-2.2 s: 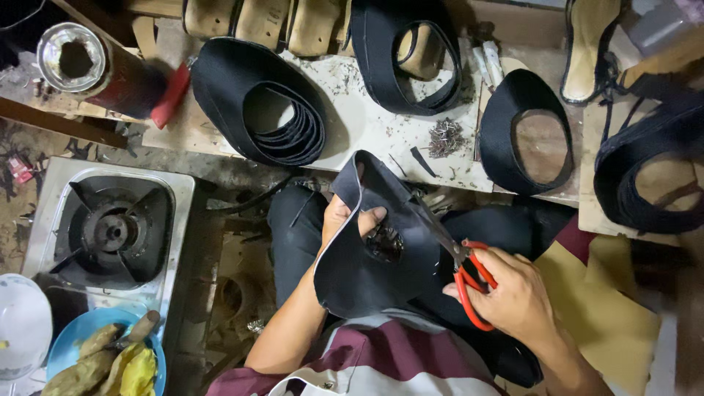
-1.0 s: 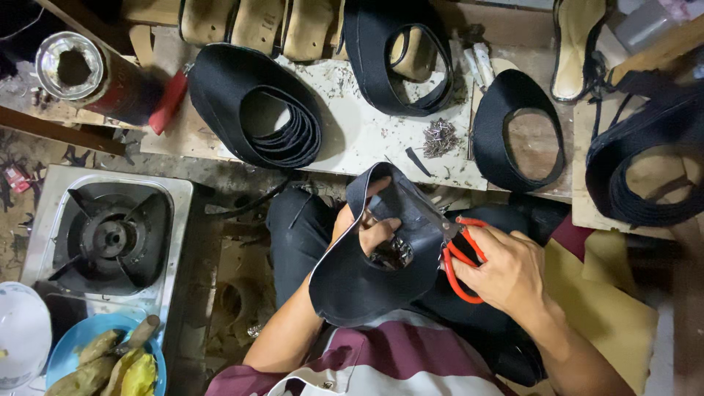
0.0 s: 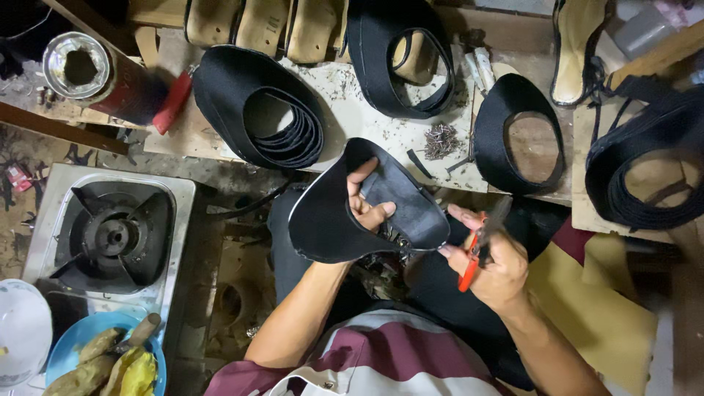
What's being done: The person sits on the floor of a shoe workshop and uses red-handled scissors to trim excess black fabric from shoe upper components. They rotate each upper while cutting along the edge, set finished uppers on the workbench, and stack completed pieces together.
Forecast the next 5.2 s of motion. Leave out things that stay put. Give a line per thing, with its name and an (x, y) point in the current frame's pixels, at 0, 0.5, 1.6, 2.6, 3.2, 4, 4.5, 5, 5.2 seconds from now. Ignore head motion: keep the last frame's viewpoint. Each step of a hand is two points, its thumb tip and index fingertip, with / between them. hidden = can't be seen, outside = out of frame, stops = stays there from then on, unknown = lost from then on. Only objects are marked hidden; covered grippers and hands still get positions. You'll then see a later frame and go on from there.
red-handled scissors: (479, 240) (550, 177) (450, 193) (435, 230) (445, 236) stops
black fabric shoe upper: (361, 207) (425, 156) (346, 215) (338, 205) (356, 224) (362, 232) (361, 236) stops
left hand: (388, 210)/(374, 165) (365, 208)/(353, 172) (403, 199)/(406, 189) (370, 188)/(348, 148) (381, 208)/(359, 164) (388, 218)/(368, 170) (387, 221)/(374, 170) (394, 223)/(376, 174) (397, 227)/(379, 176)
right hand: (447, 247)/(464, 221) (505, 218)/(511, 183) (427, 229)/(437, 209) (426, 263)/(445, 230) (440, 263)/(461, 235) (441, 260)/(458, 225) (438, 260)/(459, 226) (441, 256)/(460, 225) (439, 257)/(460, 234)

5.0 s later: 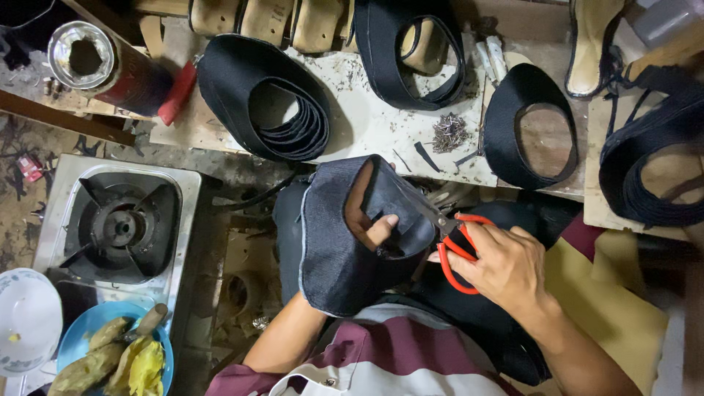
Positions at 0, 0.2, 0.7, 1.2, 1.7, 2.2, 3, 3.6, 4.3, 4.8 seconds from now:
red-handled scissors: (447, 229) (446, 227) (446, 226) (451, 225) (455, 277) (478, 205) (442, 273) (419, 270) (522, 222) (485, 238)
black fabric shoe upper: (357, 233) (359, 236) (356, 239) (351, 236) (362, 220) (386, 235) (359, 222) (372, 238) (437, 259) (265, 112)
left hand: (392, 218)/(374, 163) (395, 222)/(376, 166) (398, 228)/(379, 171) (393, 227)/(373, 172) (416, 215)/(399, 171) (429, 246)/(418, 201) (402, 201)/(407, 189) (389, 216)/(397, 196) (363, 274)/(374, 243) (320, 179)/(327, 143)
right hand: (442, 254)/(464, 221) (441, 255)/(465, 231) (441, 254)/(464, 219) (443, 246)/(462, 230) (436, 279)/(446, 247) (479, 214)/(488, 204) (422, 272)/(429, 252) (409, 298)/(413, 266) (497, 245)/(491, 227) (458, 269)/(456, 250)

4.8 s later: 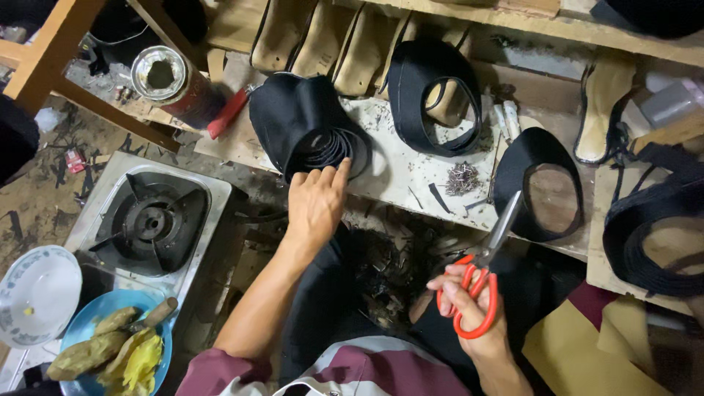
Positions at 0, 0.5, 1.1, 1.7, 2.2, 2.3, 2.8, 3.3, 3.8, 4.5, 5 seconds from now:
red-handled scissors: (481, 262) (466, 263) (450, 261) (434, 254) (430, 252) (429, 252) (490, 245) (554, 220) (605, 290) (518, 276) (485, 273)
black fabric shoe upper: (303, 121) (297, 119) (296, 103) (291, 103) (292, 108) (293, 108) (289, 102) (292, 110) stops
black fabric shoe upper: (538, 181) (538, 181) (538, 181) (538, 181) (538, 181) (538, 181) (538, 181) (543, 175) (457, 235) (440, 209) (423, 196)
left hand: (338, 185)/(349, 154) (341, 178)/(338, 128) (342, 190)/(331, 150) (338, 182)/(330, 150) (334, 171)/(323, 143) (334, 171)/(324, 145) (326, 157)/(319, 129) (387, 216)/(388, 198) (411, 224)/(417, 214) (373, 205)/(393, 194) (382, 205)/(391, 190)
right hand: (453, 287)/(453, 270) (439, 287)/(439, 271) (425, 278)/(426, 265) (408, 268)/(408, 257) (403, 267)/(404, 256) (402, 265)/(403, 256) (448, 243)/(460, 234) (535, 207)/(552, 209) (530, 274)/(566, 257) (471, 262)/(488, 245) (461, 263)/(472, 244)

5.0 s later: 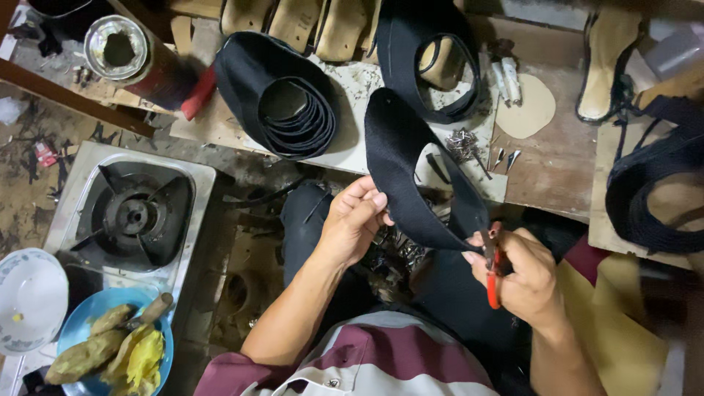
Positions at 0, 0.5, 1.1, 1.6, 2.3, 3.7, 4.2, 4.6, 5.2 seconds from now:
red-handled scissors: (492, 260) (532, 165) (536, 172) stops
black fabric shoe upper: (273, 92) (273, 92) (273, 92) (273, 92) (273, 92) (273, 85) (301, 167) (312, 172) (540, 138)
black fabric shoe upper: (421, 176) (403, 181) (414, 176) (423, 180) (495, 173) (527, 132) stops
left hand: (381, 197)/(390, 180) (370, 197)/(379, 185) (385, 182)/(397, 169) (386, 183)/(401, 166) (409, 208)/(423, 192) (294, 200)/(295, 183) (222, 166)/(209, 143) (236, 171)/(230, 145) (296, 177)/(294, 158)
right hand: (469, 256)/(481, 236) (530, 183)/(551, 174) (467, 240)/(471, 213) (467, 239)/(474, 227) (528, 248)/(549, 238) (301, 152)/(301, 139) (329, 215)/(327, 206) (343, 209)/(338, 201) (549, 184)/(554, 173)

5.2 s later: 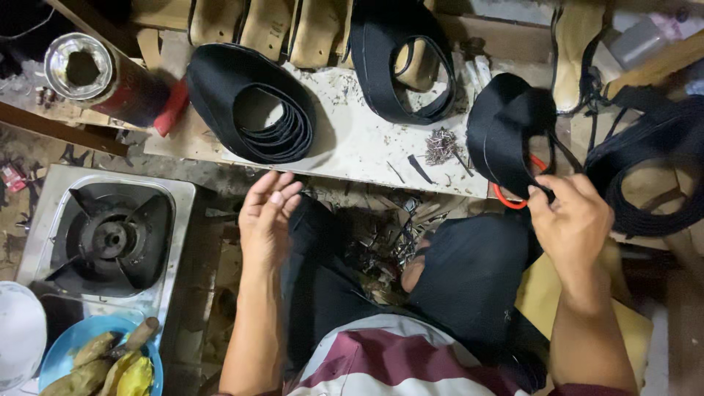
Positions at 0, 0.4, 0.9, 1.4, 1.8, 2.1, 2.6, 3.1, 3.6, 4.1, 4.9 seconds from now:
red-handled scissors: (517, 187) (517, 187) (517, 187) (517, 187) (517, 187) (517, 187) (517, 187) (512, 171) (474, 232) (469, 226) (467, 253)
black fabric shoe upper: (523, 137) (665, 188) (689, 187) (681, 180) (681, 173) (684, 178) (632, 174) stops
black fabric shoe upper: (495, 110) (495, 110) (495, 110) (495, 110) (495, 110) (495, 110) (549, 147) (333, 277) (358, 285) (380, 264) (369, 247)
left hand: (277, 195)/(274, 175) (322, 215)/(320, 194) (348, 218)/(348, 199) (349, 220)/(349, 202) (387, 228)/(389, 206) (480, 243)/(488, 205) (506, 194)/(495, 204) (409, 244)/(415, 237) (426, 235)/(431, 226) (430, 273)/(418, 210) (387, 246)/(395, 191)
right hand: (535, 186)/(540, 175) (678, 253)/(702, 258) (651, 246)/(656, 240) (605, 230)/(631, 219) (612, 222)/(618, 213) (613, 232)/(630, 223) (556, 205)/(557, 183) (526, 201)/(537, 185) (468, 259)/(470, 243) (447, 251)/(464, 236) (468, 279)/(484, 244)

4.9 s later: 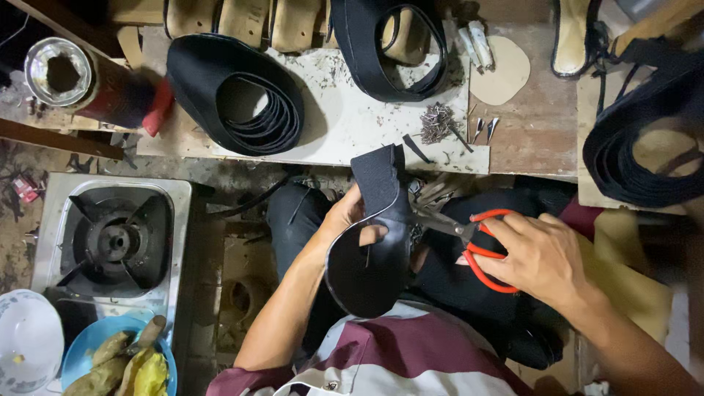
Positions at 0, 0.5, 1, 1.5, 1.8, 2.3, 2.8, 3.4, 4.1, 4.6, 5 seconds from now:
red-handled scissors: (469, 234) (470, 234) (463, 232) (433, 236) (430, 235) (432, 241) (449, 221) (458, 236) (447, 241) (446, 241) (443, 237)
black fabric shoe upper: (371, 233) (352, 212) (366, 223) (375, 217) (369, 216) (372, 226) (367, 244) (371, 241) (369, 247) (368, 253) (371, 245)
left hand: (382, 234)/(387, 176) (372, 230)/(373, 166) (373, 221)/(367, 165) (385, 219)/(365, 174) (394, 223)/(379, 214) (390, 228)/(379, 212) (401, 230)/(395, 192) (375, 220)/(368, 184) (379, 227)/(370, 182) (383, 224)/(376, 182) (388, 224)/(393, 196)
right hand: (468, 263)/(483, 225) (475, 264)/(486, 221) (467, 264)/(477, 222) (431, 256)/(445, 229) (426, 256)/(439, 230) (429, 256)/(438, 247) (431, 245)/(429, 250) (440, 259)/(448, 229) (444, 271)/(455, 233) (441, 265)/(450, 239) (443, 259)/(449, 227)

